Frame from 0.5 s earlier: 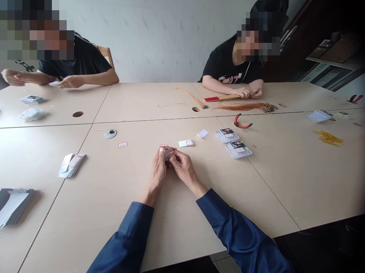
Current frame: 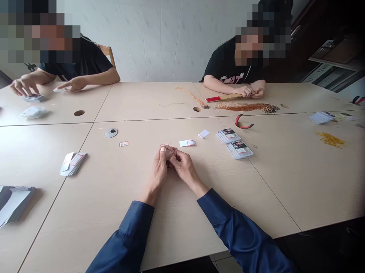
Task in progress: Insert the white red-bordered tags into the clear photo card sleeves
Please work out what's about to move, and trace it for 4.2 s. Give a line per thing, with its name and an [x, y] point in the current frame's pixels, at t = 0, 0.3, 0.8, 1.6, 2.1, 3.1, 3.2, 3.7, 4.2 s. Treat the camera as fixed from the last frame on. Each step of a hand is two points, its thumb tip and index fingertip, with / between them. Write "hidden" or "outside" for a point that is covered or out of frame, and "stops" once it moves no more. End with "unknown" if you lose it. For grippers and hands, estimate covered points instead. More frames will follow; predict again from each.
photo card in clear sleeve: [169, 158] [169, 158] [169, 158] [172, 158] [172, 158] [171, 158] [168, 158] [157, 171] [149, 192]
left hand: [165, 147]/[175, 151] [166, 147]/[175, 151] [165, 147]/[175, 151] [168, 149]/[177, 152] [167, 148]/[177, 150] [164, 147]/[175, 150] [160, 146]/[172, 150] [150, 154]/[158, 157] [141, 172]/[149, 173]
right hand: [169, 155]/[173, 162] [169, 154]/[173, 162] [169, 155]/[172, 162] [171, 152]/[171, 159] [171, 152]/[172, 162] [170, 153]/[172, 161] [175, 153]/[175, 161] [176, 164]/[177, 167] [162, 182]/[161, 183]

